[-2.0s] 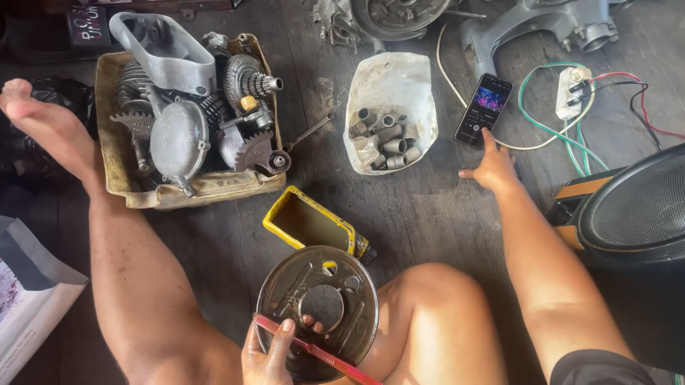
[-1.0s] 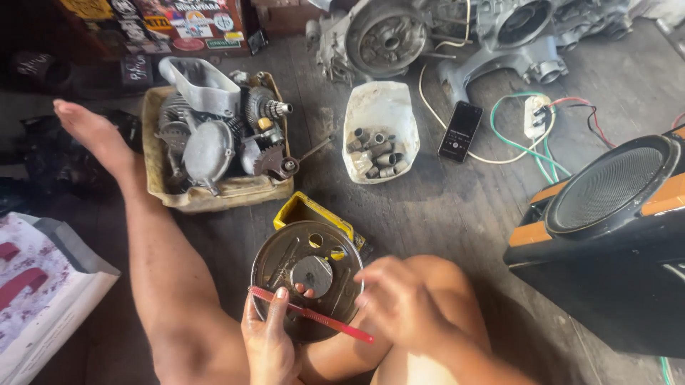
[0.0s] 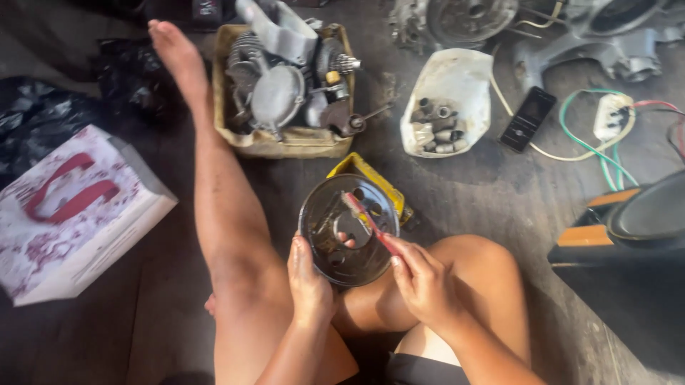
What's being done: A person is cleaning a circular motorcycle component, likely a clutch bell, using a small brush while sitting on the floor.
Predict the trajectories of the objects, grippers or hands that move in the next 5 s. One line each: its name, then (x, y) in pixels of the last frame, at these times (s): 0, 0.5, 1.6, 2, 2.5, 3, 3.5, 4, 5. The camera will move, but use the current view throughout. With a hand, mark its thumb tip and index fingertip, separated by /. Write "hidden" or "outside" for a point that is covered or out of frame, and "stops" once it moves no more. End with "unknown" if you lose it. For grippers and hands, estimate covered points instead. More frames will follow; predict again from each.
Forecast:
round metal plate with holes: (349, 230) (347, 240) (352, 243) (343, 237) (341, 231) (347, 234) (349, 238) (345, 235) (323, 233)
red toothbrush: (371, 226) (358, 234) (376, 218) (335, 254) (340, 244) (350, 225) (361, 216) (374, 215) (330, 270)
left hand: (298, 240)/(318, 221) (295, 242)/(313, 224) (207, 146)/(236, 132) (133, 65)/(130, 61) (131, 61)/(129, 57) (128, 64)/(128, 59) (128, 65)/(129, 61) (133, 64)/(131, 61) (140, 71)/(136, 68)
right hand: (394, 259)/(387, 236) (388, 265)/(373, 238) (377, 276)/(359, 254) (374, 276)/(356, 256) (376, 269)/(359, 246) (378, 254)/(366, 227) (385, 243)/(374, 220) (394, 245)/(383, 221) (367, 290)/(350, 270)

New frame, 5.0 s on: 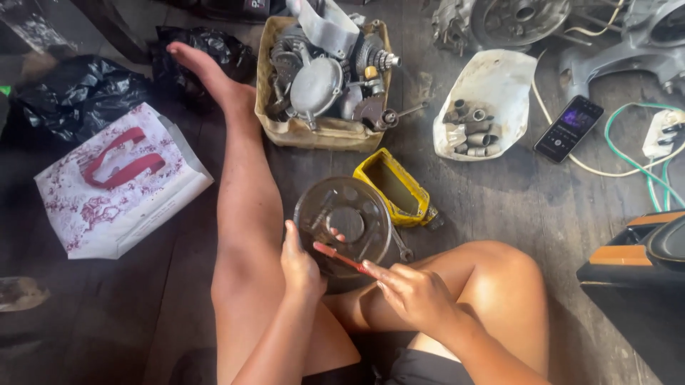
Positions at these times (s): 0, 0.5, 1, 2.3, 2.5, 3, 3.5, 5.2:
round metal plate with holes: (342, 226) (311, 209) (323, 212) (354, 229) (338, 216) (364, 231) (374, 234) (322, 244)
red toothbrush: (348, 261) (368, 255) (381, 240) (397, 220) (391, 246) (368, 242) (370, 239) (484, 175)
left hand: (180, 54)/(175, 52) (160, 53)/(159, 59) (173, 59)/(170, 62) (177, 62)/(173, 62) (176, 47)/(166, 55) (186, 43)/(167, 44) (163, 50)/(164, 50) (224, 269)/(267, 230)
right hand: (384, 285)/(368, 263) (399, 289)/(385, 261) (408, 272)/(396, 247) (424, 252)/(412, 228) (421, 280)/(407, 255) (405, 269)/(388, 247) (401, 270)/(387, 243) (493, 168)/(479, 132)

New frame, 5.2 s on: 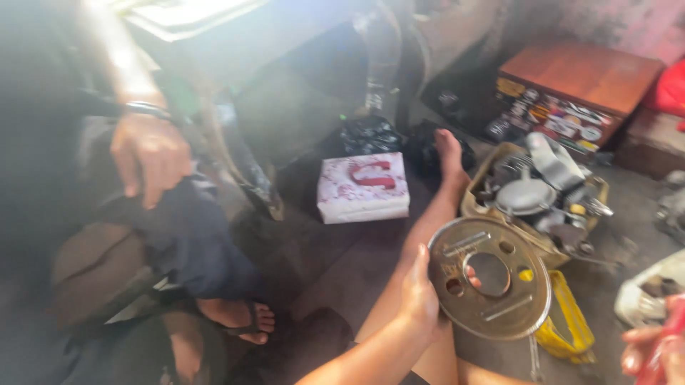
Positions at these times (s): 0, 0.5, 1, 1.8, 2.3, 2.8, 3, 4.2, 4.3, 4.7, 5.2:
round metal plate with holes: (488, 278) (492, 299) (526, 310) (492, 278) (473, 330) (467, 324) (473, 329) (541, 344) (535, 342) (526, 335) (526, 341)
red toothbrush: (664, 344) (556, 320) (571, 322) (504, 290) (486, 321) (482, 299) (481, 309) (551, 351) (539, 348) stops
left hand: (419, 249)/(449, 249) (426, 258)/(449, 263) (478, 272)/(504, 296) (437, 271)/(463, 278) (402, 309)/(432, 303) (395, 302)/(428, 300) (403, 309)/(434, 306) (483, 304)/(496, 311) (481, 304)/(495, 311) (479, 296)/(503, 310) (486, 302)/(507, 322)
right hand: (679, 340)/(673, 301) (569, 359)/(554, 353) (579, 360)/(583, 337) (530, 338)/(521, 310) (537, 362)/(519, 337) (508, 331)/(511, 330) (517, 331)/(540, 362) outside/(566, 368) outside/(564, 366) outside/(552, 363) outside/(549, 364)

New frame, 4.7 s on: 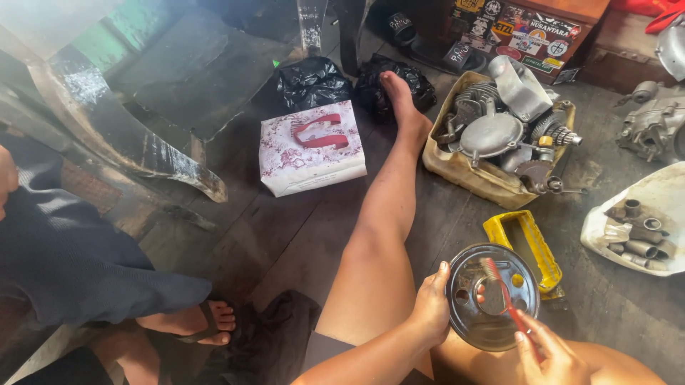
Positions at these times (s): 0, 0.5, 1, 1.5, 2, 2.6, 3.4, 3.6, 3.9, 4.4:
round metal plate with holes: (492, 297) (493, 303) (495, 296) (494, 292) (490, 289) (489, 297) (485, 308) (514, 321) (573, 342) (528, 337)
red toothbrush: (510, 304) (507, 305) (510, 295) (518, 288) (508, 293) (477, 305) (474, 315) (509, 317) (560, 329) (512, 340)
left hand: (442, 264)/(468, 274) (451, 269)/(473, 286) (452, 267)/(471, 274) (456, 258)/(472, 271) (444, 251)/(467, 266) (447, 264)/(467, 272) (449, 260)/(466, 273) (472, 260)/(495, 273) (522, 273)/(553, 295) (488, 271)/(517, 294)
right hand: (520, 341)/(522, 317) (515, 345)/(520, 318) (516, 332)/(524, 303) (519, 320)/(508, 292) (516, 329)/(515, 306) (499, 337)/(496, 316) (512, 342)/(505, 319) (537, 358)/(530, 332) (594, 382)/(594, 350) (553, 383)/(548, 351)

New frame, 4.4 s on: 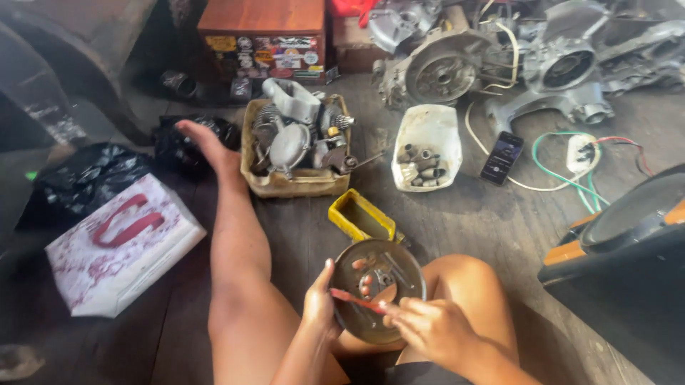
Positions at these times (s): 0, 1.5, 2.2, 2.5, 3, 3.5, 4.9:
round metal plate with holes: (378, 291) (352, 284) (349, 279) (349, 279) (348, 275) (351, 275) (350, 280)
red toothbrush: (364, 304) (360, 264) (368, 257) (350, 280) (345, 286) (342, 282) (359, 260)
left hand: (326, 260)/(356, 263) (302, 268)/(326, 265) (297, 268)/(321, 265) (299, 269)/(322, 266) (299, 259)/(318, 263) (305, 261)/(323, 268) (306, 267)/(318, 270)
right hand: (402, 315)/(387, 295) (379, 296)/(369, 278) (378, 296)/(369, 278) (379, 301)/(368, 284) (378, 296)/(366, 283) (376, 292)/(365, 282) (378, 286)/(369, 275)

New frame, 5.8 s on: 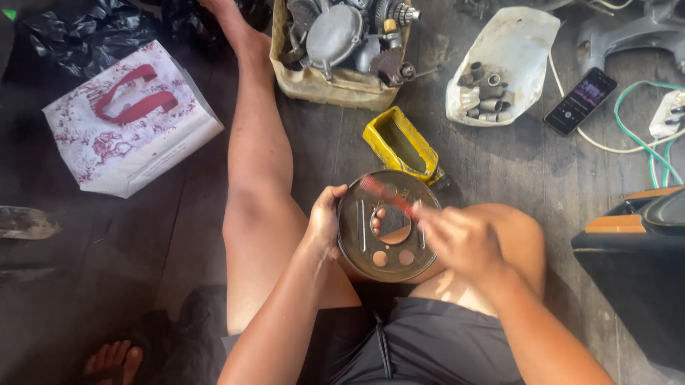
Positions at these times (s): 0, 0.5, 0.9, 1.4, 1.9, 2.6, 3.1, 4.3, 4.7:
round metal plate with holes: (390, 225) (388, 221) (390, 222) (387, 233) (386, 238) (364, 175) (388, 193) (382, 185) (377, 182)
red toothbrush: (398, 201) (396, 208) (403, 205) (399, 214) (391, 224) (423, 230) (405, 169) (411, 188) (425, 180)
left hand: (349, 181)/(364, 197) (349, 180)/(356, 195) (348, 182)/(351, 197) (347, 188)/(363, 205) (350, 194)/(375, 209) (306, 171)/(336, 164) (334, 183)/(363, 186) (325, 177)/(359, 188) (325, 175)/(359, 184)
right hand: (419, 232)/(417, 230) (422, 238)/(417, 234) (428, 232)/(423, 226) (427, 241)/(421, 233) (427, 245)/(419, 226) (444, 261)/(440, 243) (418, 210)/(409, 197) (420, 218)/(421, 206) (431, 209)/(432, 199)

